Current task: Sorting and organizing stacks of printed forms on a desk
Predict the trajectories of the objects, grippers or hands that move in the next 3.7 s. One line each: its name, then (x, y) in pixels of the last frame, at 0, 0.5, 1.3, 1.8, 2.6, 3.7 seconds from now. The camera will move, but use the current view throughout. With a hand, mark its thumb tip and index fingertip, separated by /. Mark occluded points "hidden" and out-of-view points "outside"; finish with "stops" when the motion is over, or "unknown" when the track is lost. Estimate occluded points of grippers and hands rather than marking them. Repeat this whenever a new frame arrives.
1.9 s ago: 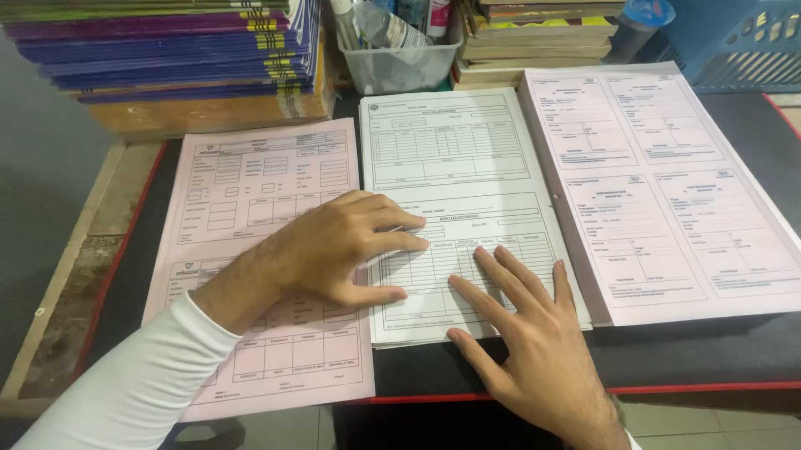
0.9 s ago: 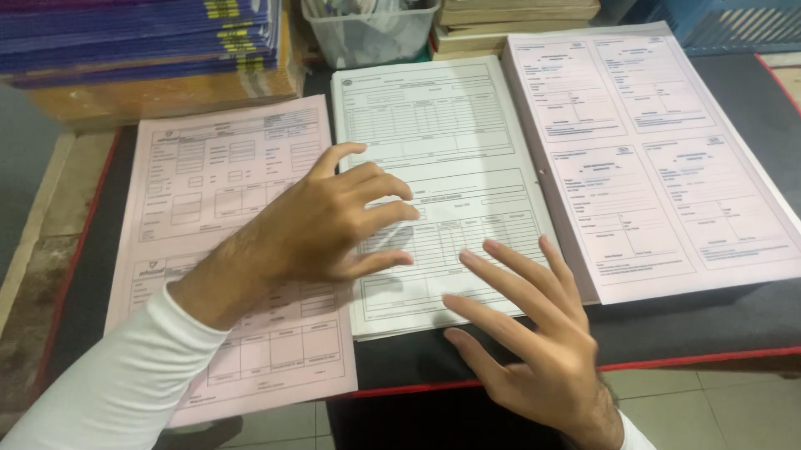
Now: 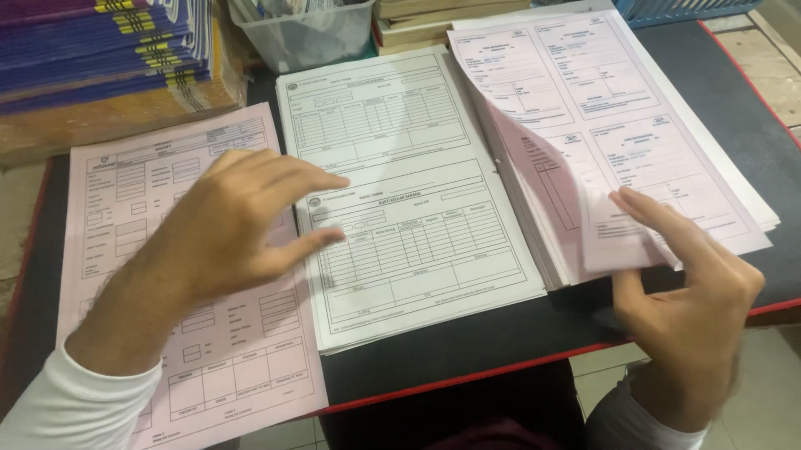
pink four-panel form: (595, 129) (462, 177) (220, 251) (192, 257) (195, 253) (186, 258)
left hand: (342, 243)/(346, 189) (273, 151)/(264, 106) (125, 227)/(118, 163) (63, 246)/(81, 210) (88, 180)/(58, 213) (97, 201)/(61, 191)
right hand: (646, 257)/(626, 196) (464, 303)/(451, 309) (387, 337)/(315, 348) (337, 364)/(254, 360) (314, 371)/(240, 378) (276, 423)/(241, 382)

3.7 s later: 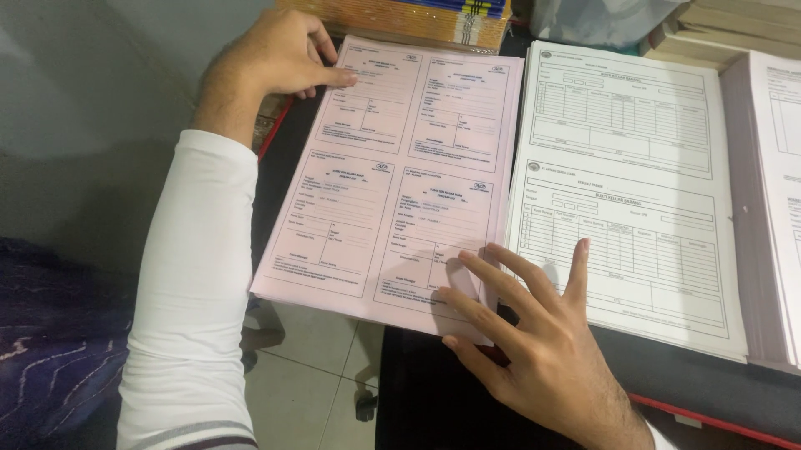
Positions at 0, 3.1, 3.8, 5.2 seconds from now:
pink four-panel form: (400, 165) (375, 154) stops
white warehouse material request form: (781, 175) outside (670, 160) (635, 159)
left hand: (354, 86)/(332, 66) (340, 76)/(350, 49) (352, 84)/(357, 49) (351, 81)/(357, 50)
right hand: (444, 339)/(442, 289) outside/(798, 324) (615, 295)/(588, 275) (577, 296)/(583, 263)

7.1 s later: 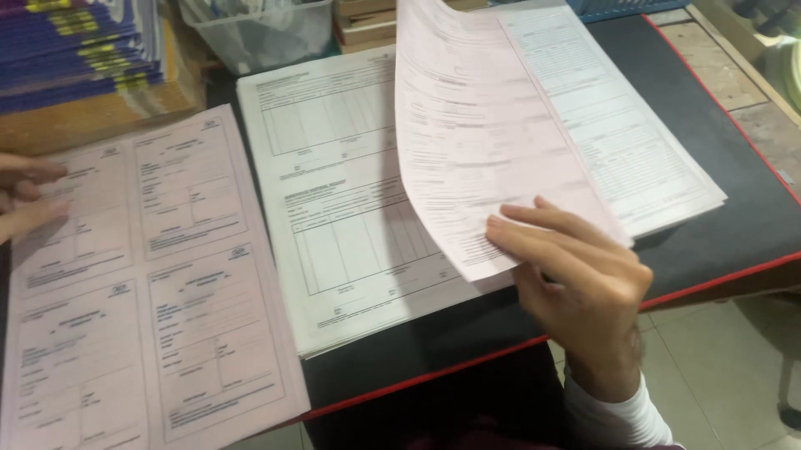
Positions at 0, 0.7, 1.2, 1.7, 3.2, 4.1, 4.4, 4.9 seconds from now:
pink densely printed form: (488, 138) (166, 252) (190, 262) (148, 266) (139, 283) stops
right hand: (524, 225)/(490, 238) (217, 411)/(159, 398) (249, 435)/(203, 393) (252, 421)/(214, 389) (249, 428)/(227, 390) unknown

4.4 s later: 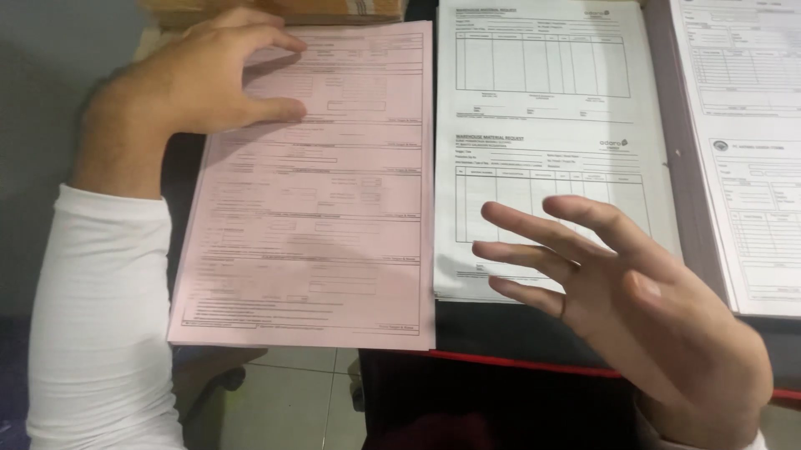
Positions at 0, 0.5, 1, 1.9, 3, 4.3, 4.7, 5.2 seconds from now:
white form with round logos: (757, 144) (757, 144) (757, 144) (757, 144) (757, 144) outside (706, 128) (570, 138)
left hand: (297, 118)/(296, 49) (268, 55)/(192, 88) (268, 76)/(194, 90) (283, 94)/(279, 43) (303, 116)/(302, 79) (269, 99)/(260, 78) (276, 100)/(269, 77) (290, 108)/(274, 83)
right hand: (634, 290)/(553, 212) (566, 145)/(488, 156) (488, 115)/(441, 132) (420, 178)/(386, 155) (496, 435)/(439, 326) outside (715, 280)/(701, 275) (547, 282)/(528, 258)

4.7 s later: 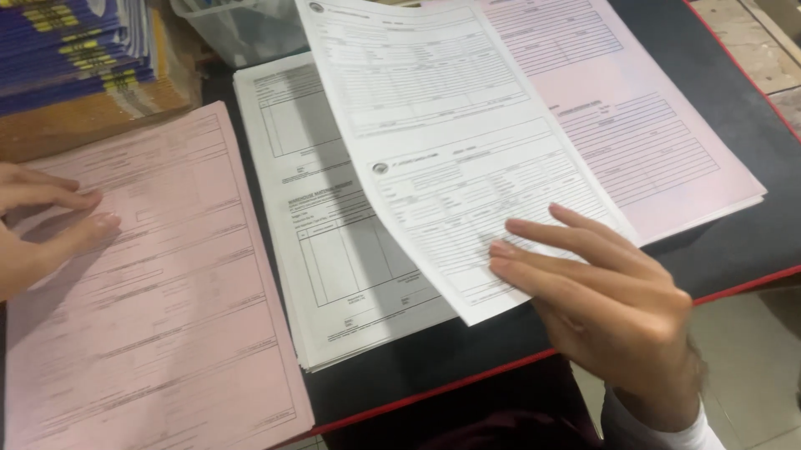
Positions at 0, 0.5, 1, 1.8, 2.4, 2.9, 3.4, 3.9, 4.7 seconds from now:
white form with round logos: (451, 148) (387, 175) (391, 167) (388, 164) (381, 181) stops
pink form with two ruled tables: (619, 106) (619, 106) (619, 106) (619, 106) (619, 106) (558, 99) (553, 119) outside outside
left hand: (113, 217)/(97, 197) (122, 225)/(99, 205) (116, 222)/(99, 203) (131, 205)/(89, 208) (531, 250)/(534, 166) (539, 238)/(531, 193) (494, 159)/(488, 223) outside outside
right hand: (509, 265)/(493, 267) (396, 313)/(366, 301) (383, 314)/(348, 301) (355, 331)/(345, 300) (351, 333)/(350, 297) (342, 338)/(333, 300) (343, 332)/(342, 316) (299, 434)/(266, 370) outside

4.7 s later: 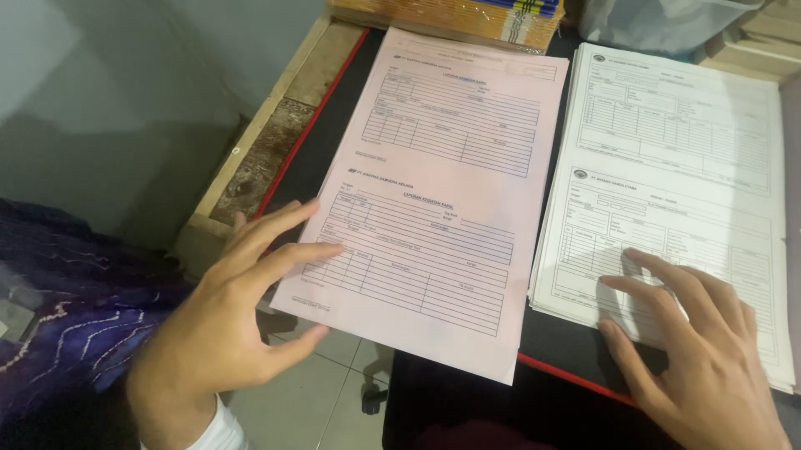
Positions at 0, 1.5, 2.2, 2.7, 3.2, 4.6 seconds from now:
pink form with two ruled tables: (438, 188) (431, 163) (436, 153) stops
left hand: (319, 330)/(336, 254) (351, 299)/(331, 227) (470, 258)/(472, 210) (455, 257)/(465, 201) (459, 269)/(454, 202) (606, 196)/(613, 164)
right hand: (606, 330)/(608, 284) (473, 338)/(475, 278) (470, 334)/(476, 283) (491, 356)/(499, 328) outside outside

